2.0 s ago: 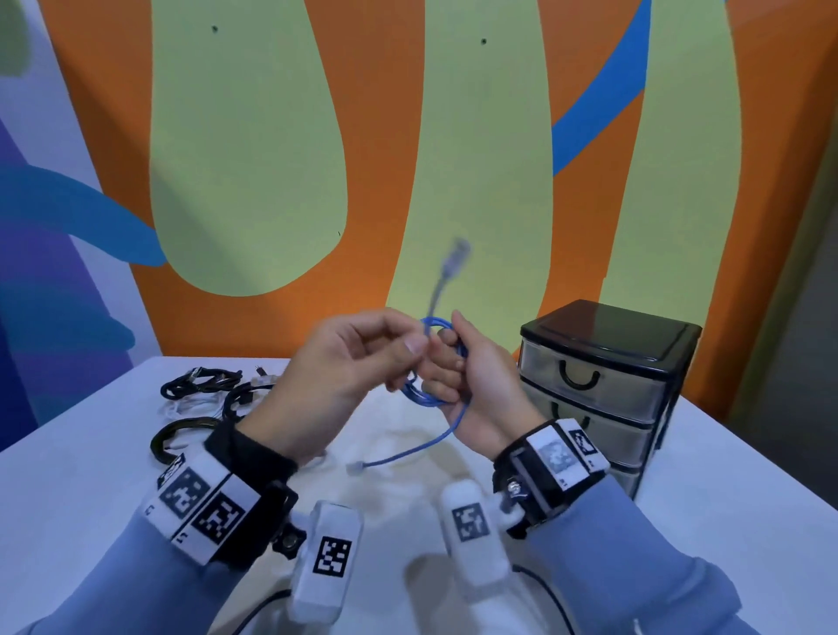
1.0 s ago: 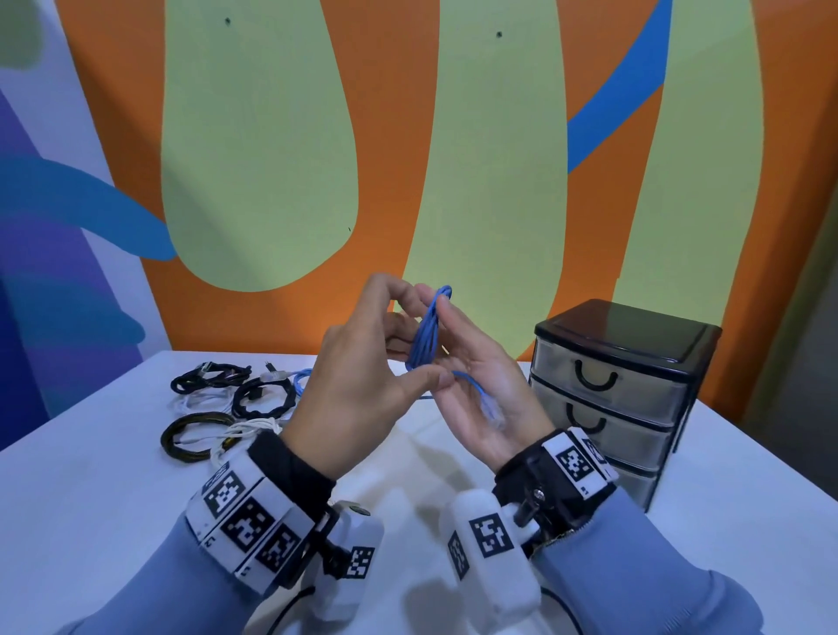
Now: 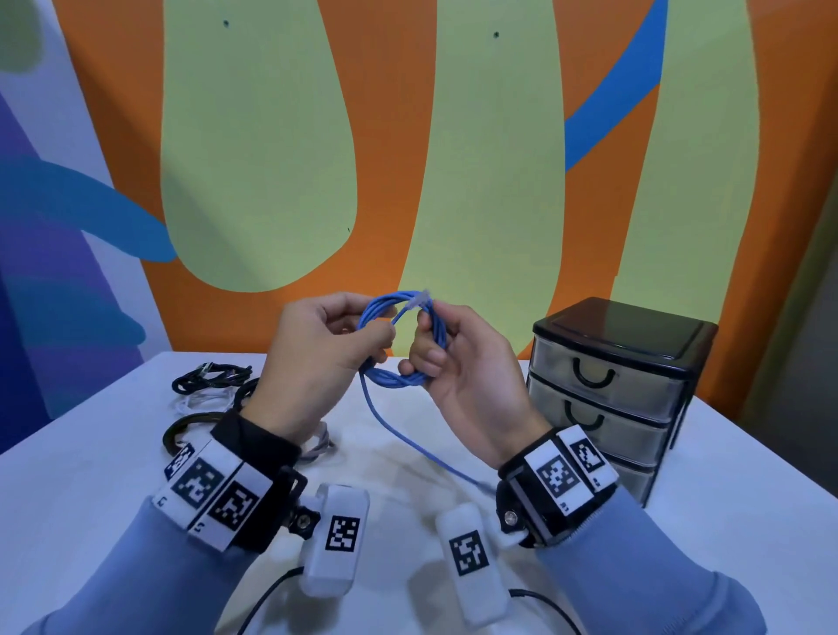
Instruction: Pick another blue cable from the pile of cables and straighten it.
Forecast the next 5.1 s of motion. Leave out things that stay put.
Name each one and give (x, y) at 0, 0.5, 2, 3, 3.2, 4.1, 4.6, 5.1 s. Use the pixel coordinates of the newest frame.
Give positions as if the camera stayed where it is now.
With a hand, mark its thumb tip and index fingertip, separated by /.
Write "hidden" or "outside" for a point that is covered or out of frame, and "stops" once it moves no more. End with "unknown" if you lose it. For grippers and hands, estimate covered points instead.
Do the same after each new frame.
blue network cable: (401, 339) (378, 347) (406, 376) (418, 358) (427, 352) (448, 338) (423, 334) (426, 334)
left hand: (385, 332)/(391, 317) (363, 319)/(380, 321) (396, 334)/(404, 321) (425, 358)/(427, 308) (410, 317)/(415, 311) (378, 345)/(399, 346) (375, 329)/(384, 337) (409, 347)/(389, 313)
right hand: (434, 306)/(428, 329) (407, 318)/(404, 348) (426, 337)/(401, 332) (437, 327)/(410, 319) (444, 322)/(419, 314) (465, 293)/(472, 326) (460, 298)/(459, 335) (471, 304)/(454, 335)

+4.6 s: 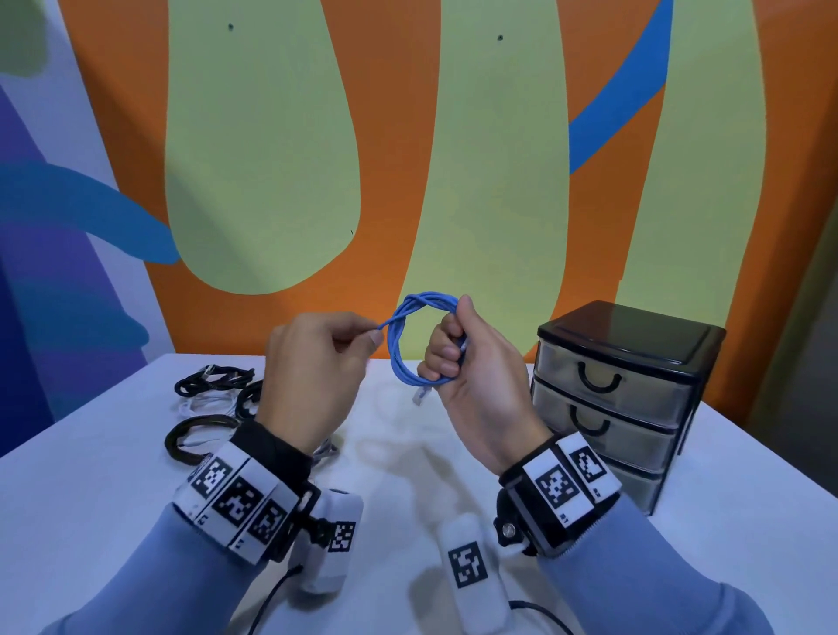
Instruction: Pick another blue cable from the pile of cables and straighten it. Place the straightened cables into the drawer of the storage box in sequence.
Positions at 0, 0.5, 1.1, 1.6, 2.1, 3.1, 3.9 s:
blue network cable: (427, 339) (431, 338) (435, 339) (412, 330) (399, 349) (373, 437) (373, 437)
translucent top drawer: (606, 381) (606, 381) (606, 381) (606, 381) (606, 381) (606, 381) (495, 356)
left hand: (377, 333)/(387, 341) (412, 351)/(392, 316) (436, 366)/(407, 309) (396, 332)/(381, 320) (379, 343)/(374, 334) (374, 391)/(370, 367) (452, 407)/(488, 357)
right hand: (463, 301)/(462, 339) (475, 308)/(457, 339) (470, 306)/(459, 335) (451, 316)/(443, 330) (477, 311)/(476, 312) (515, 321)/(503, 308) (521, 324)/(496, 318)

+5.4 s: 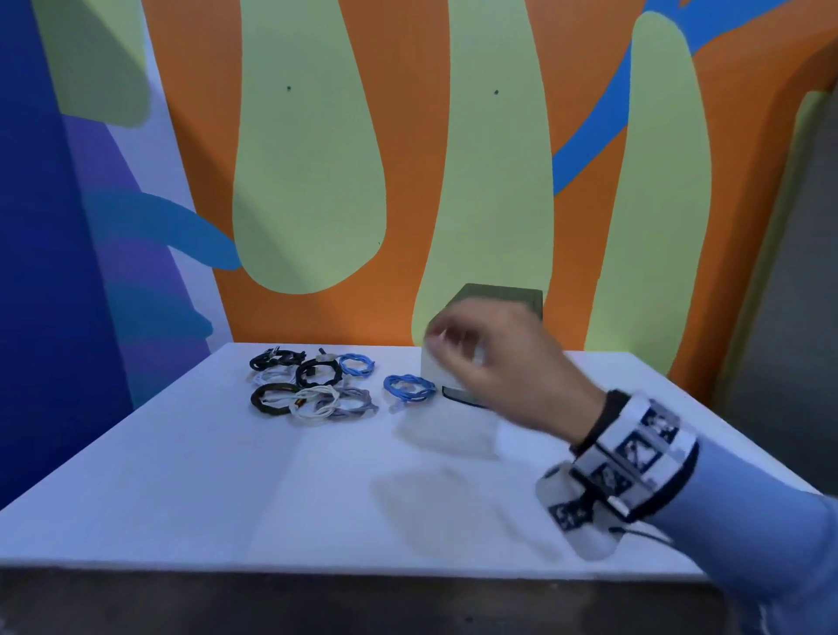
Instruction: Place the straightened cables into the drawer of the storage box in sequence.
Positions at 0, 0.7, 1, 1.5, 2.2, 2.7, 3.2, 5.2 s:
blue network cable: (409, 388) hidden hidden hidden hidden (486, 335) stops
white coiled cable: (314, 402) (314, 402) (314, 402) (314, 402) (314, 402) (314, 402) hidden (482, 351)

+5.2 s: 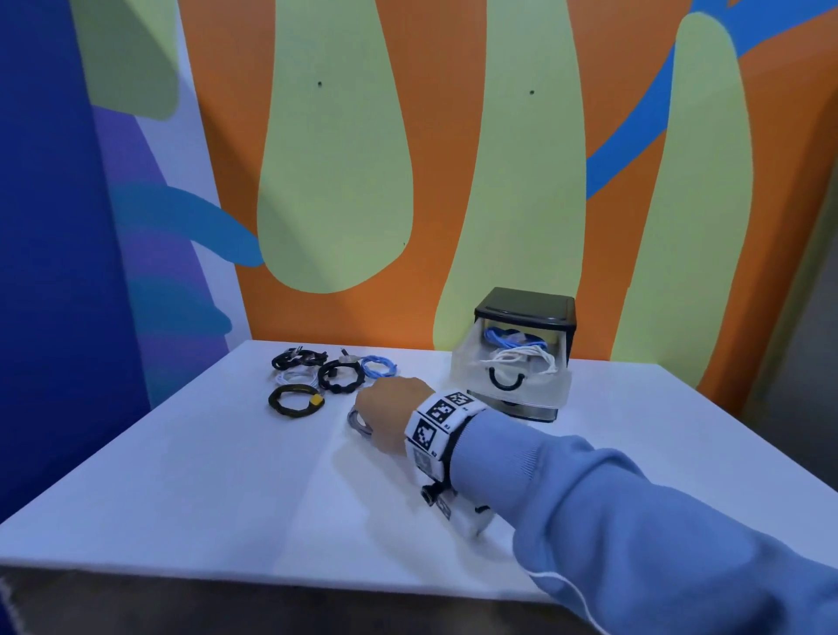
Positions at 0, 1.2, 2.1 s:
translucent top drawer: (509, 373) (509, 373) (533, 356)

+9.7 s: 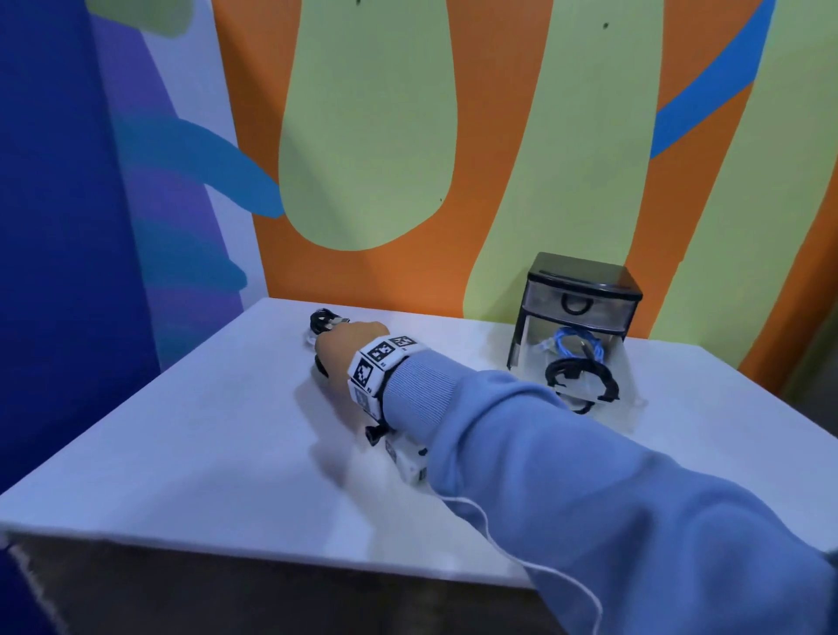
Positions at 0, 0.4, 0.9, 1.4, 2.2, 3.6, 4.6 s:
translucent middle drawer: (580, 390) (580, 390) (580, 390) (580, 390) (582, 361) (571, 336) (571, 336)
translucent bottom drawer: hidden hidden hidden hidden (598, 381) (556, 379) (541, 414)

